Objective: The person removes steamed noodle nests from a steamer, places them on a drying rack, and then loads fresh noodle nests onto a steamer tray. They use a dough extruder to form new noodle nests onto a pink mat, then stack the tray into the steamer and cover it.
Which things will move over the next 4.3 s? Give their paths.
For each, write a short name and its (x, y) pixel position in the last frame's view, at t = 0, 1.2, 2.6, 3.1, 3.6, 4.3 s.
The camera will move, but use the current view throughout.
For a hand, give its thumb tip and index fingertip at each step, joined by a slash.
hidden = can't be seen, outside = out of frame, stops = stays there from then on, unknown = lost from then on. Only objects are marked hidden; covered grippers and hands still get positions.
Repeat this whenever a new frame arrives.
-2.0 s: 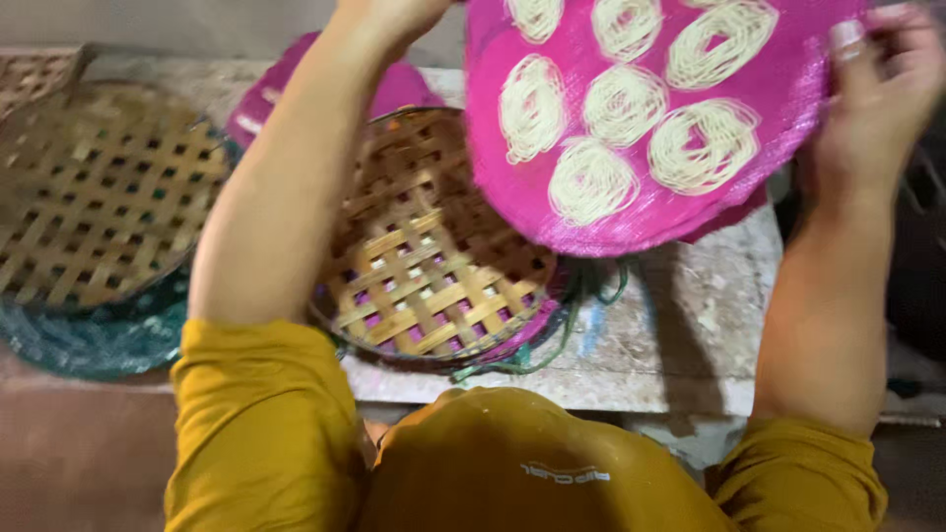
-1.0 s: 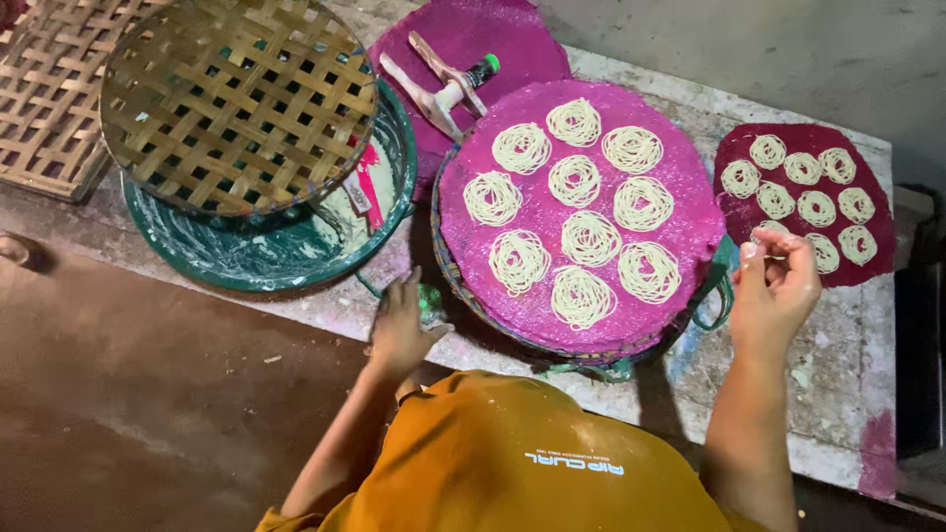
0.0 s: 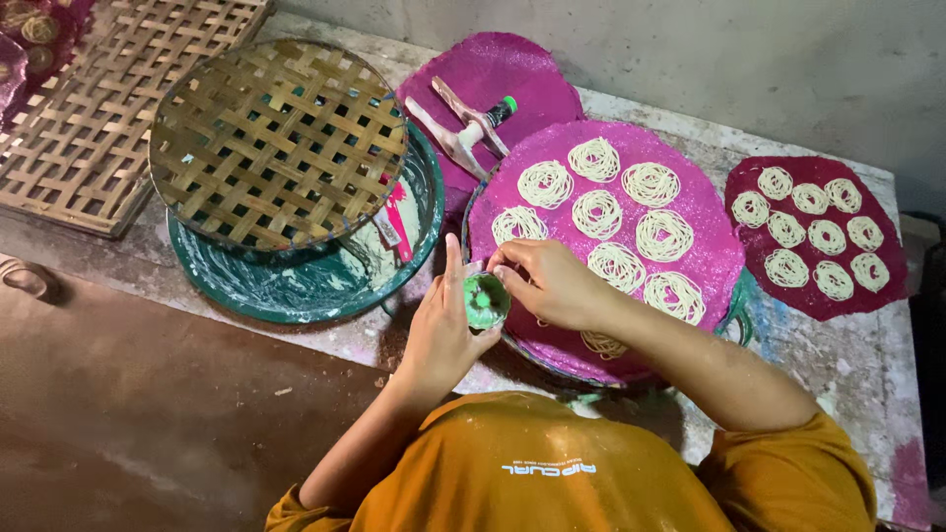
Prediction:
red mesh mat with noodle nests: (814, 236) (814, 236) (814, 236) (814, 236) (830, 246) (815, 399)
round woven bamboo tray: (278, 145) (278, 145) (584, 261) (559, 265) (532, 260) (526, 249)
left hand: (497, 330)/(445, 236) (399, 291)/(360, 250) (454, 281)/(446, 233) (451, 297)/(435, 252) (418, 269)/(433, 249) (895, 296)/(911, 276)
right hand: (496, 277)/(496, 271) (752, 204)/(750, 194) (715, 344)/(738, 305) (750, 354)/(762, 321) (852, 302)/(846, 307) (839, 496)/(833, 493)

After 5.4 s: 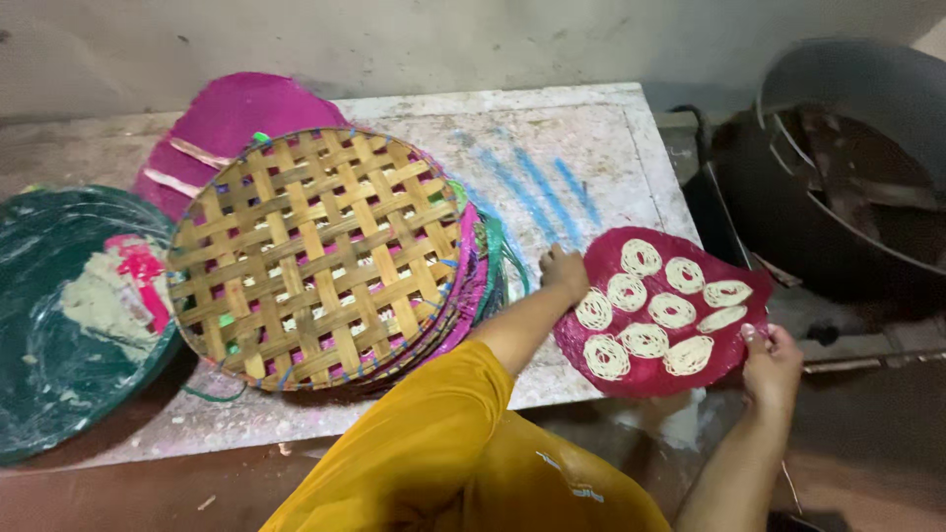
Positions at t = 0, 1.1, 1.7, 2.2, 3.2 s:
red mesh mat with noodle nests: (662, 310) (374, 161) (344, 232) (342, 242) (337, 245)
stack of bamboo steamer trays with green straps: (436, 318) (436, 318) (436, 318) (436, 318) (412, 359)
left hand: (580, 278)/(576, 255) (216, 146)/(214, 129) (197, 367)/(186, 350) (224, 392)/(199, 391) (106, 245)/(125, 225)
right hand: (746, 325)/(748, 326) (512, 112)/(512, 104) (453, 180)/(464, 178) (473, 191)/(482, 187) (539, 233)/(535, 237)

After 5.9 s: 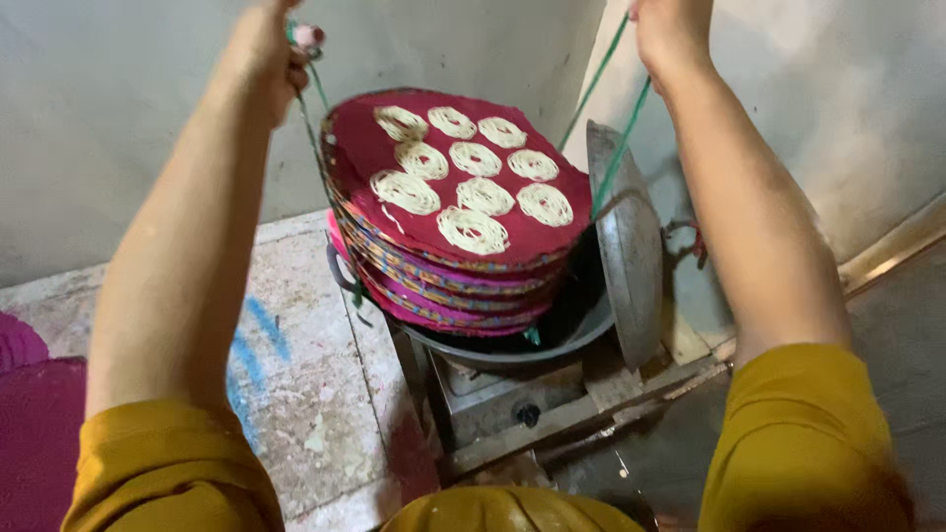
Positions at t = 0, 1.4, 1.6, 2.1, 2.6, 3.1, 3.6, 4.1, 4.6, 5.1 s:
red mesh mat with noodle nests: (461, 174) (481, 230) (481, 230) (481, 230) hidden hidden hidden hidden hidden hidden
round woven bamboo tray: (452, 183) (475, 238) (475, 238) (475, 238) hidden hidden hidden hidden hidden hidden
stack of bamboo steamer trays with green straps: (458, 288) (492, 331) (492, 331) (492, 331) hidden hidden hidden hidden hidden hidden
domed metal steamer lid: (627, 244) (632, 256) (636, 249) (647, 227) (518, 198) (497, 234) (490, 237) (498, 246) stops
black stove knob: (526, 414) (526, 414) (526, 414) (526, 414) (526, 414) (526, 414) (526, 414) (526, 414) (536, 410) (544, 397)
left hand: outside (250, 304)/(239, 293) (243, 330)/(233, 316) (276, 332)/(262, 311) (442, 327)/(446, 283) (427, 329)/(424, 289) (418, 322)/(418, 286) (398, 377)/(391, 338) (296, 493)/(291, 465) (309, 495)/(302, 468)
right hand: outside/(638, 4) (718, 223)/(693, 233) (709, 222)/(693, 230) (751, 155)/(754, 166) (530, 126)/(571, 134) (497, 158)/(540, 166) (486, 159)/(516, 157) (543, 245)/(552, 218) (534, 411)/(545, 402) (546, 404)/(543, 403)

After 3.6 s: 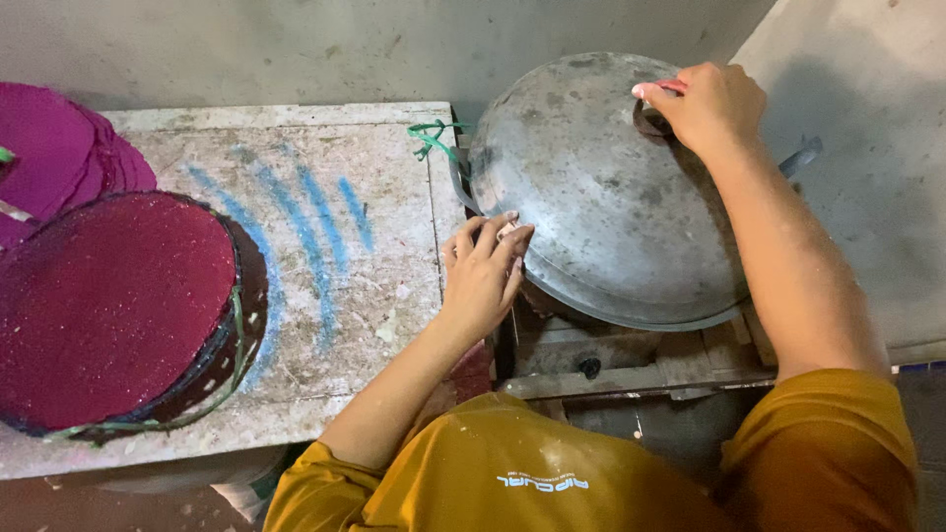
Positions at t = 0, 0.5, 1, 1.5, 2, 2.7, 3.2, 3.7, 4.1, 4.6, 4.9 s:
black stove knob: (588, 365) (588, 365) (593, 370) (605, 361) (610, 362) (602, 368) (599, 369) (597, 368) (587, 350) stops
left hand: (517, 266)/(528, 228) (481, 315)/(484, 275) (356, 384)/(355, 359) (367, 389)/(365, 364) (365, 390)/(364, 370) (363, 389)/(363, 369) (364, 388)/(366, 369) (364, 386)/(365, 369) (362, 382)/(364, 364) (295, 402)/(281, 380) (56, 416)/outside
right hand: (637, 94)/(673, 98) (694, 223)/(719, 194) (589, 372)/(602, 367) (603, 369)/(599, 366) (608, 370)/(606, 363) (591, 359)/(613, 359) (591, 362)/(612, 359) (587, 365)/(625, 364) (598, 373)/(621, 363) (404, 393)/(404, 370) (299, 375)/(305, 354)

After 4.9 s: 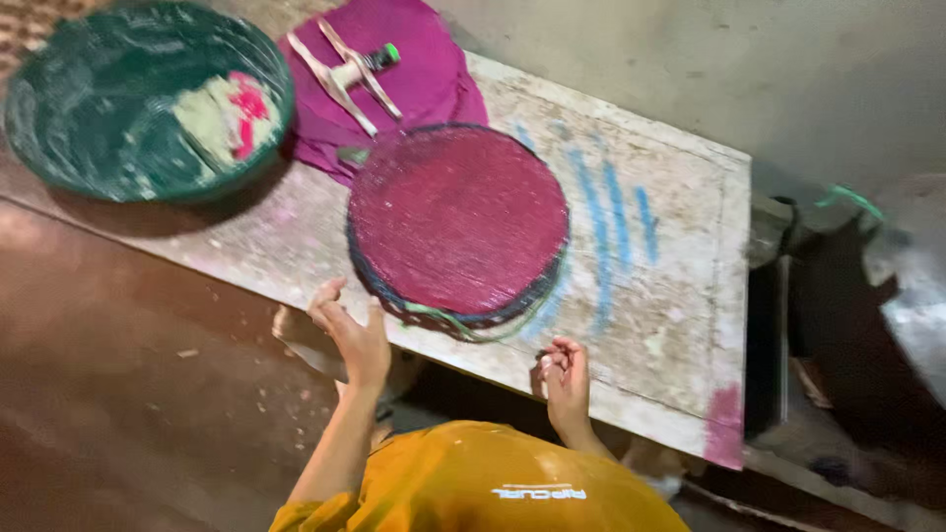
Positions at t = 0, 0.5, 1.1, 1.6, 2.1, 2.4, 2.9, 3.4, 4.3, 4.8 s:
dark round basket topped with maroon mesh: (458, 225) (459, 237) (485, 240) (484, 260) (490, 251) (472, 253) (460, 219) stops
wooden hand noodle press: (347, 74) (347, 74) (347, 74) (347, 74) (352, 85) (430, 51) (395, 181) (407, 177) (417, 163) (446, 177)
left hand: (374, 305)/(337, 283) (365, 252)/(357, 248) (412, 280)/(427, 275) (411, 295)/(425, 294) (395, 294)/(397, 296) (394, 284)/(410, 271) (332, 105)/(409, 112) (369, 128)/(389, 120) (383, 111)/(399, 114) (417, 221)/(430, 214)
right hand: (546, 361)/(554, 344) (523, 344)/(535, 333) (568, 319)/(596, 306) (385, 166)/(399, 128) (357, 136)/(398, 84) (443, 121)/(452, 109) (473, 264)/(441, 301) (481, 246)/(476, 299) (477, 234)/(489, 279) (490, 232)/(488, 271)

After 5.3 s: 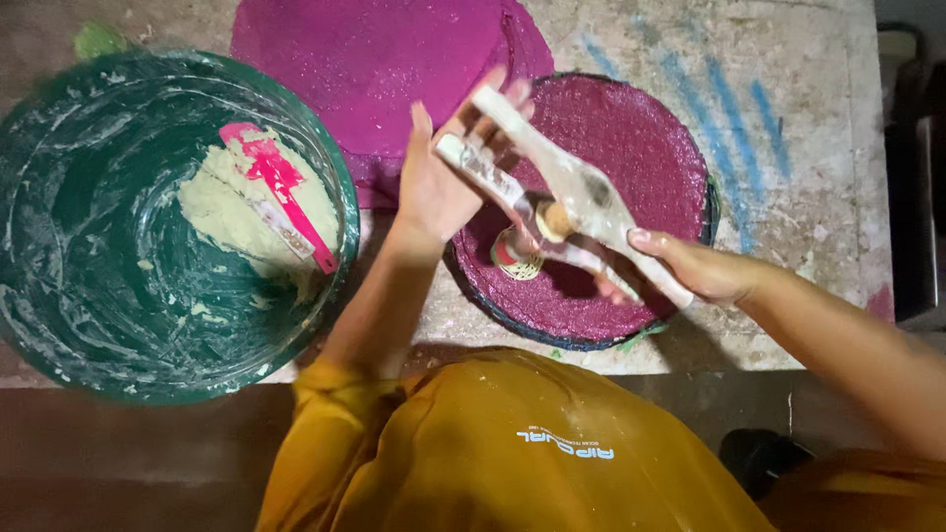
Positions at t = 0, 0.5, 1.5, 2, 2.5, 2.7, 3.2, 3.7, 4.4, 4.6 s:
wooden hand noodle press: (559, 204) (530, 146) (547, 110) (585, 90) (562, 74) (568, 84) (585, 60) (601, 23) (681, 33) (694, 38)
left hand: (418, 115)/(498, 96) (406, 61)/(439, 78) (462, 86)/(506, 113) (487, 156)/(477, 108) outside/(471, 15) outside/(477, 27) outside/(485, 10) (510, 52)/(519, 80) (562, 157)/(568, 142) (558, 156)/(560, 141)
right hand: (638, 229)/(606, 276) (594, 173)/(601, 226) (606, 140)/(604, 172) (643, 134)/(627, 183) (609, 112)/(614, 150) (621, 108)/(629, 147) (630, 86)/(638, 119) (644, 72)/(642, 107) (718, 103)/(689, 139) (731, 113)/(692, 144)

